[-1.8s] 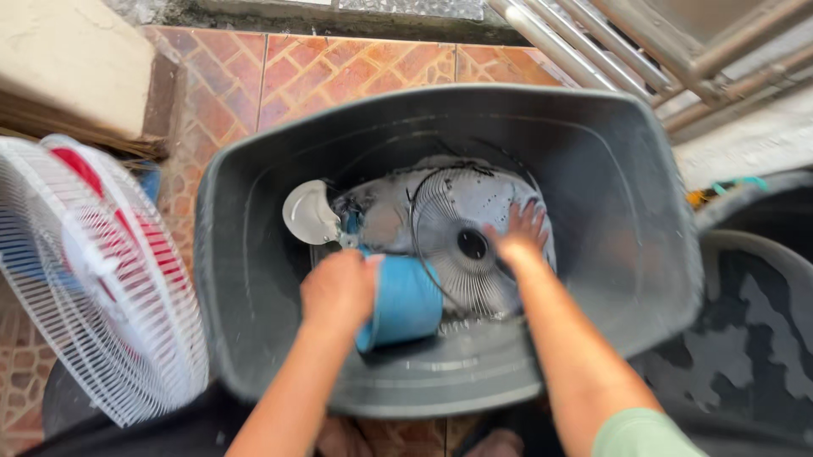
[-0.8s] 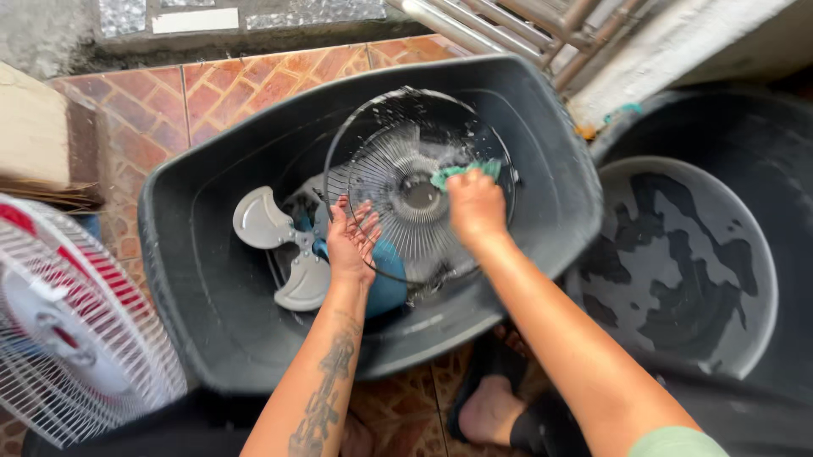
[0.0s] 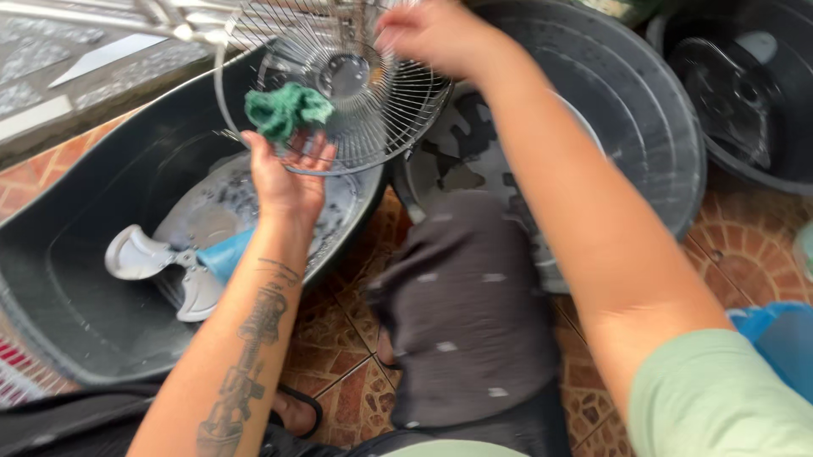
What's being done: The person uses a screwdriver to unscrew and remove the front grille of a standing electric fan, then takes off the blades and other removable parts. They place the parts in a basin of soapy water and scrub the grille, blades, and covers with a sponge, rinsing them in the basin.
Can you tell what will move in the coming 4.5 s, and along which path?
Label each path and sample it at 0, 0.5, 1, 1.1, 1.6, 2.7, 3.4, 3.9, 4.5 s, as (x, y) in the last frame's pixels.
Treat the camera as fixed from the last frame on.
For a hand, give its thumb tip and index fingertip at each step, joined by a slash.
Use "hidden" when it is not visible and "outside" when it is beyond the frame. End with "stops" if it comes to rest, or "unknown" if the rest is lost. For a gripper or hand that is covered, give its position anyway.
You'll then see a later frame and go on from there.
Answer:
black wire fan grille: (340, 76) (374, 102) (203, 84) (187, 94) (172, 125) (166, 180) (210, 226) (217, 207) (167, 211)
green scrubbing cloth: (287, 109) (314, 121) (158, 140) (147, 150) (125, 177) (133, 206) (174, 238) (186, 223) (147, 235)
dish soap bottle with red cap: hidden hidden hidden hidden (340, 119) hidden (201, 60) (245, 81) (381, 100)
dark rectangular plastic basin: (191, 228) (191, 228) (191, 228) (215, 209) (147, 224) (154, 219) stops
left hand: (236, 123)/(282, 108) (269, 127)/(315, 118) (112, 159)/(157, 136) (102, 169)/(148, 146) (80, 207)/(126, 185) (78, 221)/(131, 209) (110, 254)/(189, 235) (130, 241)/(201, 223) (104, 255)/(151, 241)
right hand: (372, 45)/(365, 35) (444, 158)/(450, 150) (354, 131)/(347, 90) (356, 129)/(348, 89) (310, 149)/(316, 118) unknown

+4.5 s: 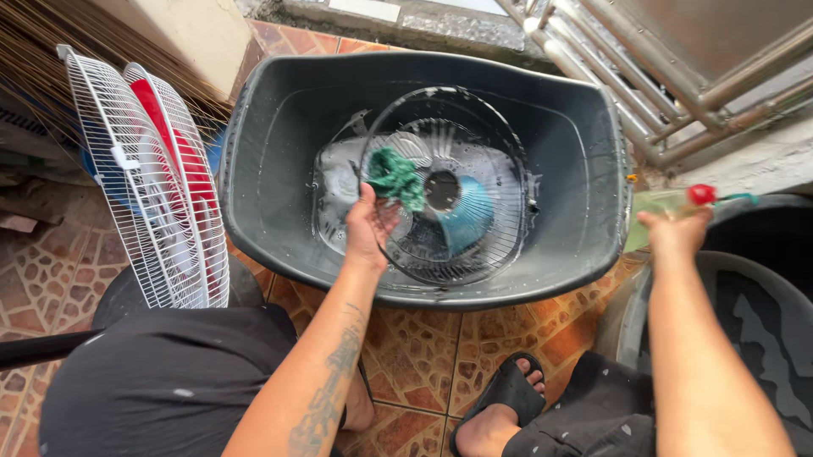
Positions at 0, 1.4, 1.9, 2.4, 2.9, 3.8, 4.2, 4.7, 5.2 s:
black wire fan grille: (442, 188) (458, 192) (504, 224) (510, 216) (523, 217) (498, 201) (503, 204) (505, 218) (480, 216)
green scrubbing cloth: (395, 178) (413, 227) (454, 149) (477, 155) (427, 179) (500, 177) (441, 208) (467, 172) (567, 170)
dish soap bottle with red cap: (663, 216) (642, 239) stops
left hand: (361, 171)/(390, 181) (357, 178)/(376, 162) (389, 207)/(418, 193) (404, 201)/(432, 186) (392, 194)/(438, 193) (389, 193)/(409, 176) (392, 205)/(418, 192) (391, 206)/(415, 193) (381, 203)/(404, 192)
right hand: (643, 197)/(706, 176) (406, 265)/(401, 255) (421, 206)/(439, 162) (469, 198)/(470, 162) (409, 234)/(407, 220) (511, 185)/(503, 161) (414, 234)/(414, 226) (466, 202)/(476, 174) (560, 155)/(575, 157)

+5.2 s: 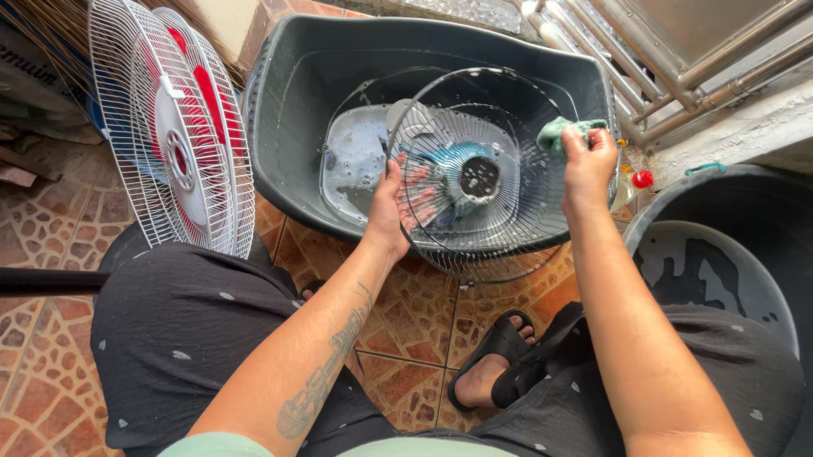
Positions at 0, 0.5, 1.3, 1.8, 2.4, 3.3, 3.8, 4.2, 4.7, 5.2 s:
black wire fan grille: (483, 175) (505, 193) (521, 192) (462, 129) (492, 148) (538, 179) (521, 187) (498, 171) (490, 163) (481, 158)
green scrubbing cloth: (563, 133) (421, 193) (506, 127) (504, 175) (407, 194) (452, 125) (454, 145) (538, 143) (412, 200) (453, 231)
left hand: (392, 159)/(410, 153) (406, 166)/(422, 156) (420, 158)/(431, 144) (363, 131)/(373, 114) (380, 153)/(394, 136) (431, 167)/(439, 143) (433, 155)/(446, 140) (408, 138)/(418, 119) (389, 146)/(401, 131) (381, 143)/(394, 128)
right hand: (557, 118)/(570, 121) (414, 219)/(404, 192) (488, 148)/(490, 129) (494, 202)/(483, 189) (408, 215)/(406, 212) (454, 113)/(463, 96) (470, 141)/(457, 130) (549, 149)/(539, 141) (411, 216)/(404, 207) (468, 250)/(468, 240)

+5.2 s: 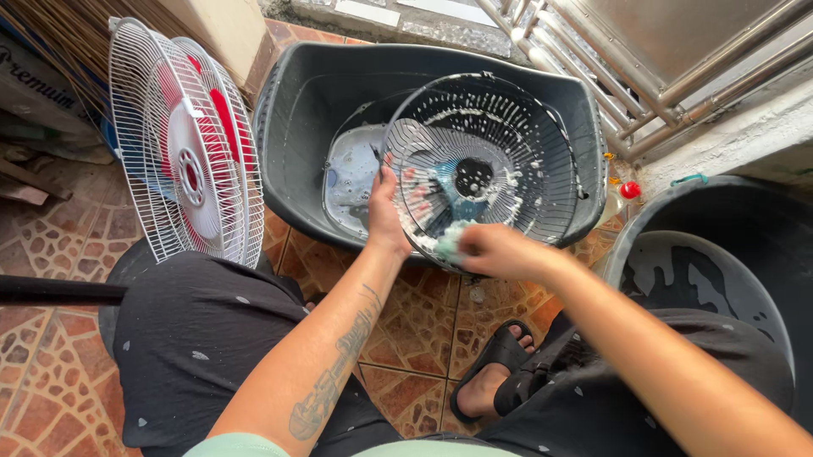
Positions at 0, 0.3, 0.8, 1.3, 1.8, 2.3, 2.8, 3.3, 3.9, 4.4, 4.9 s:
black wire fan grille: (478, 173) (494, 178) (499, 175) (519, 210) (474, 163) (406, 153) (445, 133) (352, 137) (374, 144) (412, 125) (425, 148)
green scrubbing cloth: (452, 242) (432, 205) (432, 188) (495, 138) (451, 237) (424, 171) (495, 155) (429, 243) (410, 156) (404, 127) (447, 97)
left hand: (383, 160)/(395, 145) (399, 160)/(413, 147) (399, 165)/(411, 148) (428, 173)/(440, 158) (379, 158)/(390, 142) (350, 130)/(392, 119) (338, 149)/(359, 141) (314, 167)/(324, 145) (360, 158)/(371, 133) (392, 147)/(400, 141) (409, 148)/(422, 145)
right hand: (467, 260)/(466, 251) (427, 236)/(416, 208) (429, 206)/(428, 200) (513, 131)/(507, 124) (478, 258)/(470, 246) (431, 202)/(420, 179) (499, 108)/(485, 119) (429, 239)/(431, 231) (398, 188)/(408, 177) (403, 126)/(406, 109) (464, 114)/(468, 81)

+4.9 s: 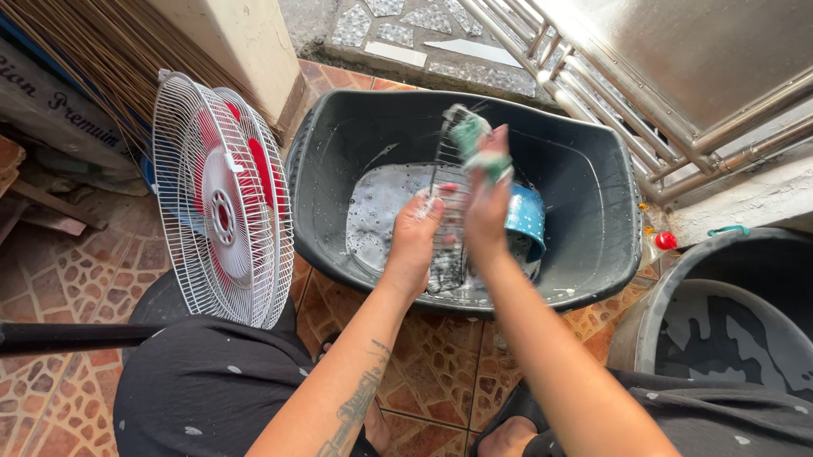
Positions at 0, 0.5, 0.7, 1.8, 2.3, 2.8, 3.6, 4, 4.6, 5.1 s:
black wire fan grille: (455, 197) (464, 204) (467, 204) (430, 190) (450, 189) (470, 215) (425, 194) (517, 180) (725, 368) (722, 348)
green scrubbing cloth: (478, 146) (441, 171) (459, 140) (459, 221) (535, 213) (470, 140) (502, 240) (497, 246) (491, 255) (487, 262)
left hand: (439, 197)/(452, 193) (418, 200)/(428, 191) (417, 196)/(430, 203) (357, 199)/(376, 190) (373, 199)/(396, 197) (422, 205)/(433, 217) (346, 191)/(368, 186) (527, 238)/(538, 225) (678, 376)/(721, 361) (391, 222)/(382, 229)
right hand: (496, 164)/(500, 130) (424, 203)/(430, 166) (468, 148)/(474, 121) (438, 227)/(439, 206) (510, 218)/(519, 189) (455, 140)/(450, 125) (487, 231)/(491, 202) (505, 236)/(510, 227) (637, 311)/(645, 300) (486, 239)/(473, 238)

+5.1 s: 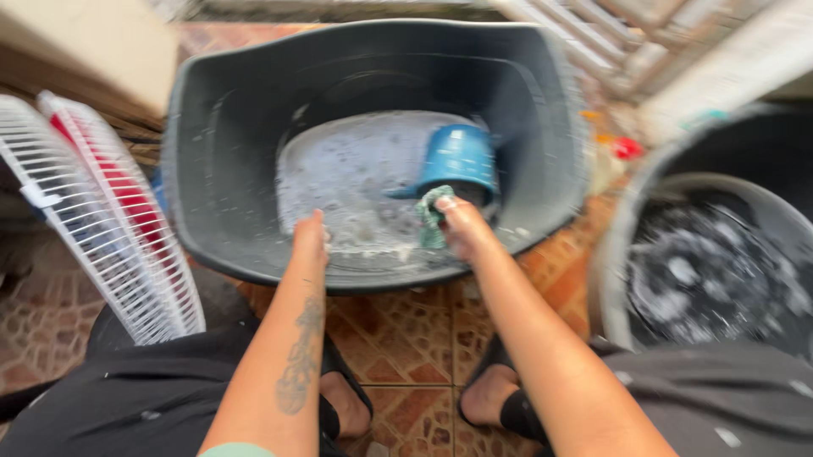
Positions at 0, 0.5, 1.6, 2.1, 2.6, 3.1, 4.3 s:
gray three-blade fan propeller: hidden hidden (372, 130) (413, 191) (412, 214) (433, 202) (434, 208)
green scrubbing cloth: (433, 213) (441, 228) (501, 122) (430, 101) (374, 145) (391, 137) (374, 123)
left hand: (328, 192)/(324, 200) (385, 186)/(339, 167) (377, 119)/(376, 110) (417, 180)/(415, 173) (421, 180)/(415, 162) (435, 190)/(422, 177) (443, 190)/(437, 158)
right hand: (426, 188)/(413, 190) (432, 214)/(428, 216) (505, 109)/(504, 115) (438, 112)/(438, 79) (344, 164)/(353, 82) (393, 143)/(397, 100) (379, 142)/(360, 91)

